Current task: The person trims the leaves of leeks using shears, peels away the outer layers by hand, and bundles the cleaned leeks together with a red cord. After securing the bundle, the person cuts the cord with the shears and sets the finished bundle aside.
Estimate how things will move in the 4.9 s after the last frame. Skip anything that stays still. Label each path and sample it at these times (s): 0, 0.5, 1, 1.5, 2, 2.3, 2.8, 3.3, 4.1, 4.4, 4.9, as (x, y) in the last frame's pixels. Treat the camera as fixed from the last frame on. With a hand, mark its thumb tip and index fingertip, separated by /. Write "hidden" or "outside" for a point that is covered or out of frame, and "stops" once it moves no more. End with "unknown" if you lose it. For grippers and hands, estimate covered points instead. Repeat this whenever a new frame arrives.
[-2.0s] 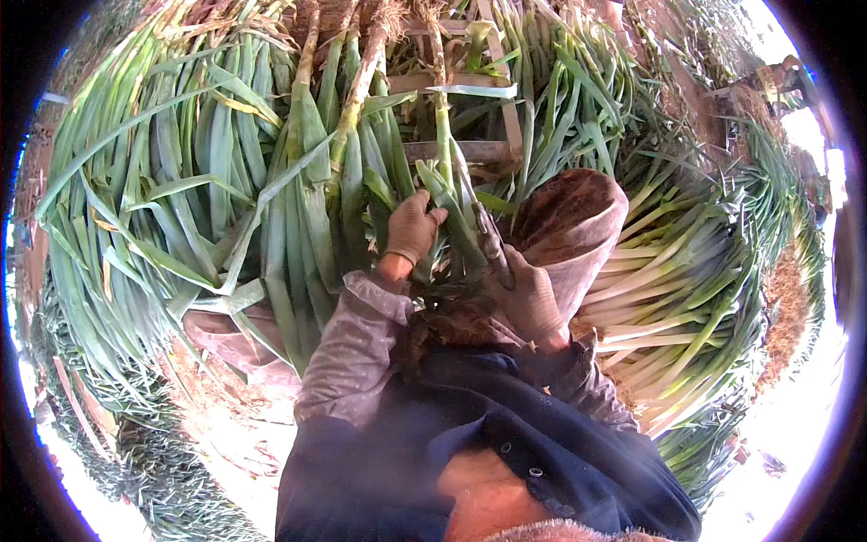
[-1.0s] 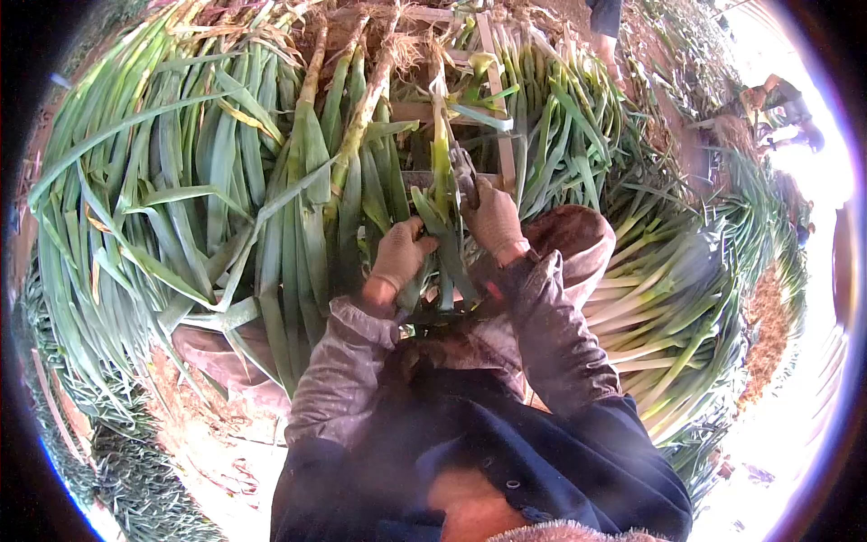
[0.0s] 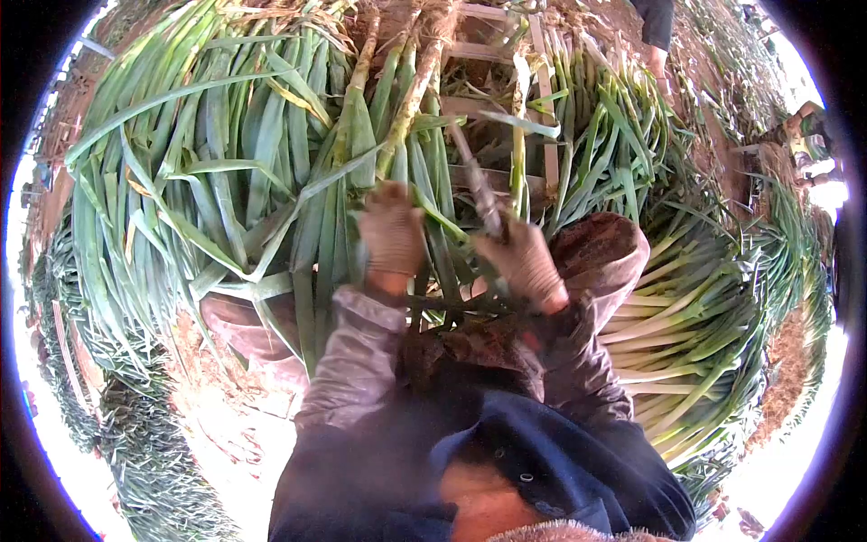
long-nosed metal trimming tool: (482, 196) (485, 180) (502, 219) (501, 245) (493, 174) (496, 150) (509, 119) (449, 217) (455, 246) (461, 249) (494, 245)
slender leek: (436, 152) (437, 123) (469, 153) (471, 171) (472, 166) (475, 165) (482, 168) (506, 170) stops
thick leek: (394, 138) (394, 138) (394, 138) (394, 138) (394, 138) (394, 138) (394, 138) (394, 138) (410, 165) (411, 177) (444, 188)
left hand: (416, 210)/(402, 189) (448, 178)/(446, 150) (469, 209)/(454, 185) (474, 234)/(458, 205) (470, 232)/(462, 212) (475, 234)/(463, 203) (485, 233)/(474, 195) (385, 230)/(373, 206) (409, 243)/(399, 237) (427, 261)/(410, 246) (464, 231)/(438, 218)
right hand: (477, 239)/(486, 211) (485, 224)/(487, 199) (501, 268)/(510, 235) (491, 285)/(511, 264) (483, 206)/(507, 201) (477, 172)/(508, 170) (486, 132)/(496, 112) (447, 267)/(458, 231) (452, 285)/(466, 248) (456, 296)/(473, 257) (483, 293)/(503, 252)

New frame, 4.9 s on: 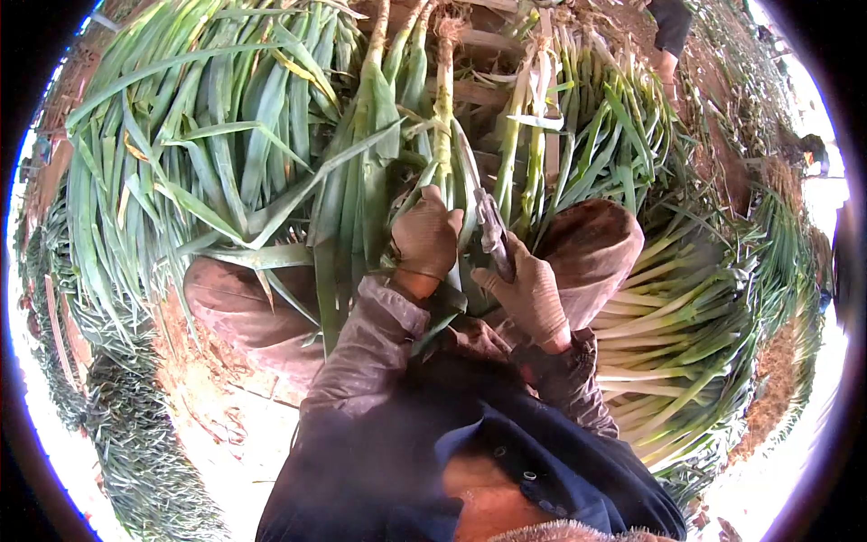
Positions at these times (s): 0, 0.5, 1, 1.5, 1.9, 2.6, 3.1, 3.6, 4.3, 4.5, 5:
long-nosed metal trimming tool: (490, 225) (477, 219) (470, 139) (475, 112) (525, 210) (464, 122) (482, 166) (486, 185) (474, 143) (476, 119) (471, 59)
thick leek: (443, 163) (442, 158) (436, 144) (428, 142) (473, 171) (426, 152) stops
small thin leek: (419, 81) (419, 81) (419, 81) (419, 81) (419, 81) (418, 63) (428, 67) (441, 92) (442, 102) (441, 97) (444, 87)
left hand: (460, 211)/(435, 196) (452, 218)/(436, 205) (458, 218)/(440, 204) (456, 207)/(432, 189) (505, 258)/(489, 239) (430, 95)/(407, 78) (437, 122)/(416, 98) (435, 166)/(426, 128) (452, 178)/(443, 143) stops
right hand: (476, 273)/(499, 233) (466, 253)/(490, 235) (454, 165)/(483, 160) (462, 139)/(480, 135) (511, 246)/(522, 217) (461, 157)/(473, 146) (483, 210)/(487, 188) (485, 226)/(497, 203) (471, 170)/(485, 167) (474, 147)/(486, 147) (467, 80)/(481, 84)

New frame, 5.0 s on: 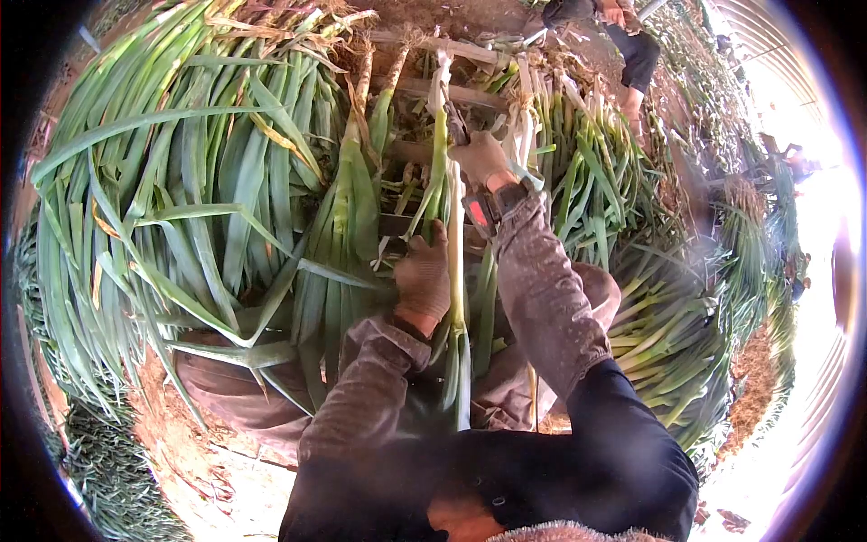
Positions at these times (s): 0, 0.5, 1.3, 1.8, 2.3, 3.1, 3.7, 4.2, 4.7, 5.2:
long-nosed metal trimming tool: (457, 126) (471, 173) (458, 281) (452, 293) (441, 203) (476, 137) (442, 253) (422, 269) (413, 245) (413, 168)
small thin leek: (438, 169) (496, 182) (462, 199) (462, 199) (462, 199) hidden hidden hidden hidden hidden
broad-leaved leek: (352, 165) (352, 165) (421, 224) (418, 208) (412, 197) (463, 215) (445, 193) stops
dark-leaved leek: (379, 119) (379, 119) (379, 119) (379, 119) (379, 119) (379, 119) (372, 176) (376, 215) (375, 215) (379, 208)
left hand: (434, 257)/(433, 221) (493, 277)/(488, 272) (422, 277)/(395, 246) (425, 249)/(404, 231) (420, 246)/(403, 231) (448, 263)/(434, 244) (369, 215)/(349, 205) (383, 259)/(373, 258) (372, 259)/(368, 261) (378, 258)/(377, 261)
right hand: (453, 150)/(466, 153) (472, 206)/(478, 201) (461, 328)/(468, 294) (457, 332)/(462, 307) (443, 236)/(454, 223) (471, 168)/(475, 161) (445, 296)/(451, 267) (425, 312)/(433, 287) (413, 283)/(423, 268) (400, 197)/(424, 191)

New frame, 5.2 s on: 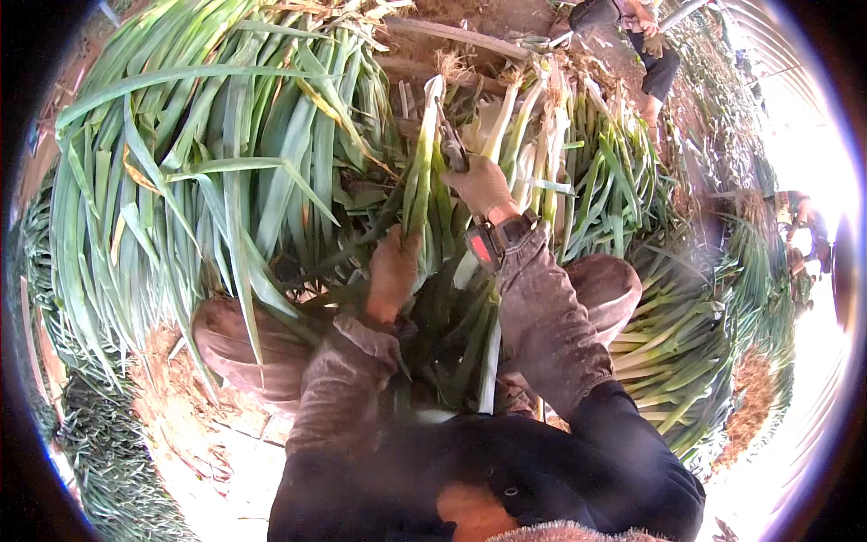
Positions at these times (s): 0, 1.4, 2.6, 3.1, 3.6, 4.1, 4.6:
long-nosed metal trimming tool: (454, 149) (454, 176) (454, 281) (432, 248) (420, 181) (422, 122) (452, 273)
dark-leaved leek: (420, 183) (503, 173) stops
long slender leek: hidden (321, 130) (401, 208) (395, 225) (391, 217) (389, 213) (386, 196)
left hand: (416, 231)/(412, 236) (319, 110)/(305, 94) (399, 241)/(382, 239) (395, 240)/(389, 243) (396, 245)/(387, 247) (395, 250)/(387, 252) (386, 233)/(362, 209)
right hand: (441, 175)/(461, 172) (445, 218)/(451, 203) (458, 324)/(466, 299) (432, 284)/(440, 262) (416, 212)/(434, 207) (410, 151)/(430, 150) (455, 315)/(465, 289)

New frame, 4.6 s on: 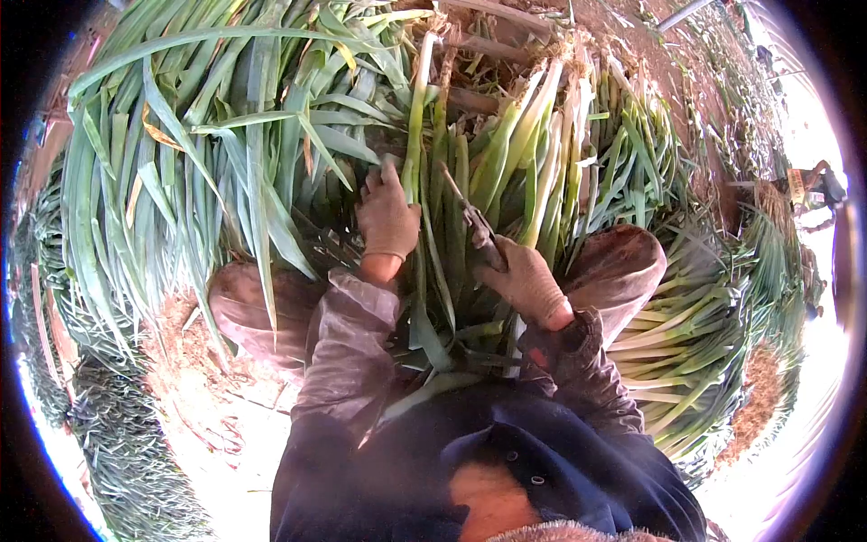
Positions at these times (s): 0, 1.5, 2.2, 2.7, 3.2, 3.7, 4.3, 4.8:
long-nosed metal trimming tool: (480, 233) (463, 148) (472, 153) (592, 186) (585, 185) (601, 201) (531, 331) (531, 331)
long slender leek: (412, 163) (412, 163) (433, 135) hidden hidden hidden hidden hidden
bunch of peeled leeks: hidden hidden hidden (514, 190) (505, 189) (507, 175) (498, 181) (513, 157)
left hand: (413, 192)/(389, 167) (408, 190)/(421, 191) (432, 203)/(439, 189) (514, 203)/(499, 177) (518, 204)/(489, 178) (505, 193)/(459, 167) (510, 201)/(467, 204) (547, 192)/(547, 186)
right hand: (482, 275)/(492, 250) (461, 182)/(471, 172) (472, 186)/(489, 182) (578, 211)/(580, 216) (579, 206)/(583, 215) (596, 232)/(605, 220) (589, 221)/(579, 188) (562, 207)/(535, 192)

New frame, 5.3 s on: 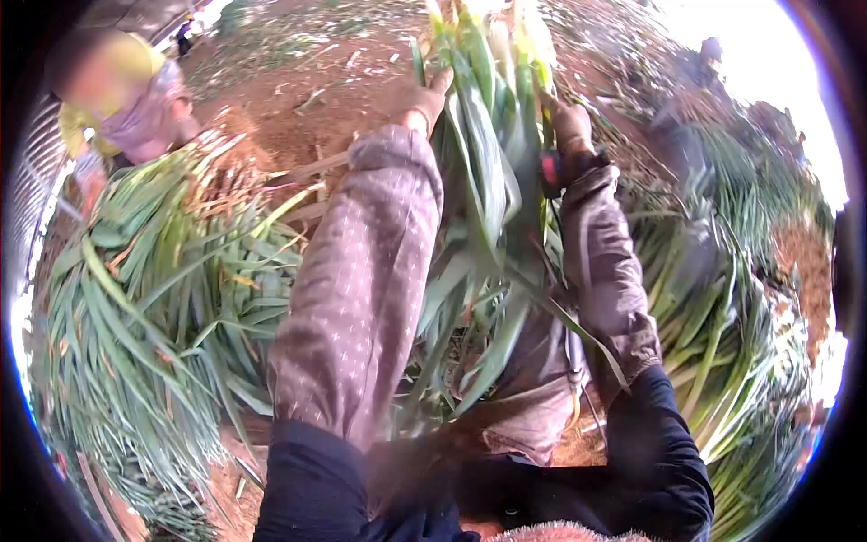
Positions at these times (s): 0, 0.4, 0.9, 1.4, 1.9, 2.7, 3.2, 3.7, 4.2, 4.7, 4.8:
long-nosed metal trimming tool: (482, 385) (515, 362) (483, 319) (455, 374) (407, 316) (404, 335) (369, 362) hidden hidden hidden hidden
bunch of peeled leeks: (490, 102) (494, 189) (494, 189) (494, 189) (494, 189) (494, 189) (494, 189) hidden hidden hidden hidden
long flat knife: hidden hidden hidden hidden hidden hidden outside outside outside outside (307, 536)
loose leek leaf scraps: hidden hidden hidden hidden hidden hidden (308, 506) (341, 496) (330, 494) stops
left hand: (456, 73)/(428, 92) (505, 346)/(492, 329) (490, 333)/(487, 316) (432, 373)/(416, 340) (329, 363)/(338, 341) (402, 447)/(394, 414) (293, 518)/(289, 519) (342, 497)/(337, 504) outside (352, 539)/(356, 540) (338, 541)/(342, 541)
right hand: (551, 100)/(561, 104) (525, 219)/(531, 228) (490, 282)/(481, 293) (458, 414)/(439, 389) (411, 360)/(403, 332) (409, 378)/(406, 367) (380, 356)/(375, 342) (405, 335)/(409, 315) (407, 320)/(412, 296) (411, 310)/(415, 284) (414, 308)/(418, 281)

